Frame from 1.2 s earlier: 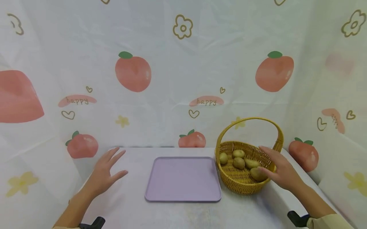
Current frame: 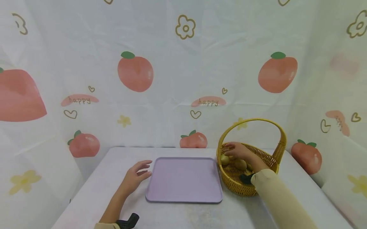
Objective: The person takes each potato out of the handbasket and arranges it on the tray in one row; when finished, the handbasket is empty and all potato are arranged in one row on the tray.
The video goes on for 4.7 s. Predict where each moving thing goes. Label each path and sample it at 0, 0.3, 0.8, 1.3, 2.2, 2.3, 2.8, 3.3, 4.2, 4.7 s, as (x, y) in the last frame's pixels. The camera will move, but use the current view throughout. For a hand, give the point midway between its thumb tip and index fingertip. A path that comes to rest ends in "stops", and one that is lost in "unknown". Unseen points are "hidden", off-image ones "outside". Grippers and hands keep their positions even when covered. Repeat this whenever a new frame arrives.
small yellow potato: (225, 160) (225, 160) (225, 158) (225, 161) (229, 158) (230, 159) (222, 165) (198, 171) (166, 176) (155, 181)
left hand: (149, 168) (151, 174) (152, 176) (150, 176) (148, 184) stops
right hand: (223, 152) (221, 158) (221, 162) (223, 167) (225, 161) (225, 161) (217, 168) (191, 174) (159, 179) (154, 183)

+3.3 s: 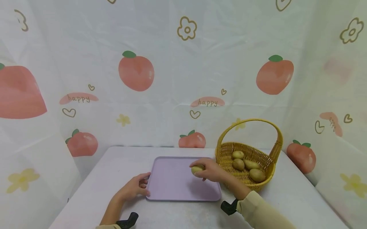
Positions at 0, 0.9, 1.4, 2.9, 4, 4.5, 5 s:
small yellow potato: (197, 170) (166, 175) (155, 180) stops
right hand: (190, 172) (159, 178) (153, 182) (207, 171) (230, 153) (228, 165) (232, 170)

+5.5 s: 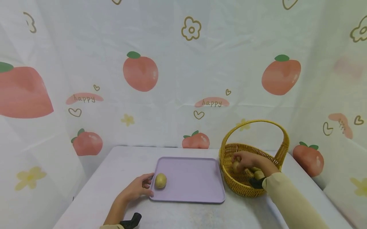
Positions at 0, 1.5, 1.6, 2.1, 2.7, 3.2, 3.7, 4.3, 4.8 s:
round brown potato: (237, 167) (183, 180) (179, 182) (170, 182) stops
right hand: (235, 169) (178, 182) (175, 183) (168, 181) (169, 180) (175, 177) (194, 168) (230, 153) (237, 144)

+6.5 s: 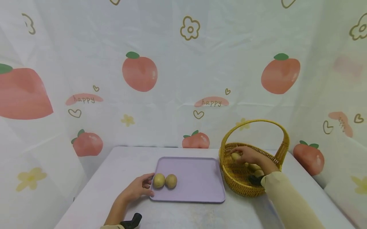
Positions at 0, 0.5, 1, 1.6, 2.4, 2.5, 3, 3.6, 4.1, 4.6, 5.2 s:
small pale yellow potato: (236, 156) (238, 156) (226, 163) (201, 175) (182, 181) stops
right hand: (232, 159) (233, 158) (222, 165) (196, 176) (177, 181) (176, 182) (185, 176) (208, 166) (227, 162) (236, 155) (241, 158)

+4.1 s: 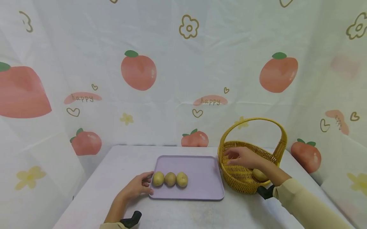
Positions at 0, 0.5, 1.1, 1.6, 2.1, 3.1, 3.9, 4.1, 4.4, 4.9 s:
long yellow potato: (254, 164) (254, 164) (254, 164) (251, 166) (247, 165) (232, 162) (203, 176) (198, 178) (194, 180) (194, 181)
right hand: (225, 160) (234, 153) (240, 157) (241, 167) (244, 167) (228, 162) (199, 177) (194, 179) (189, 179) (190, 180)

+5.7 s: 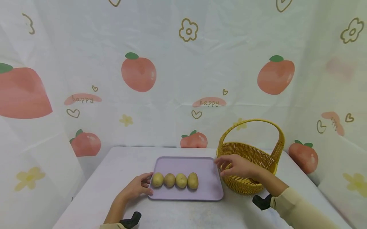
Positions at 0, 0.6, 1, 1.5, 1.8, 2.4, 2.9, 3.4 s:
large brown oval potato: (257, 175) (257, 175) (257, 175) (256, 177) (254, 177) (245, 170) (231, 166) (210, 174)
right hand: (217, 171) (239, 164) (246, 167) (246, 177) (248, 181) (240, 174) (225, 168) (204, 176)

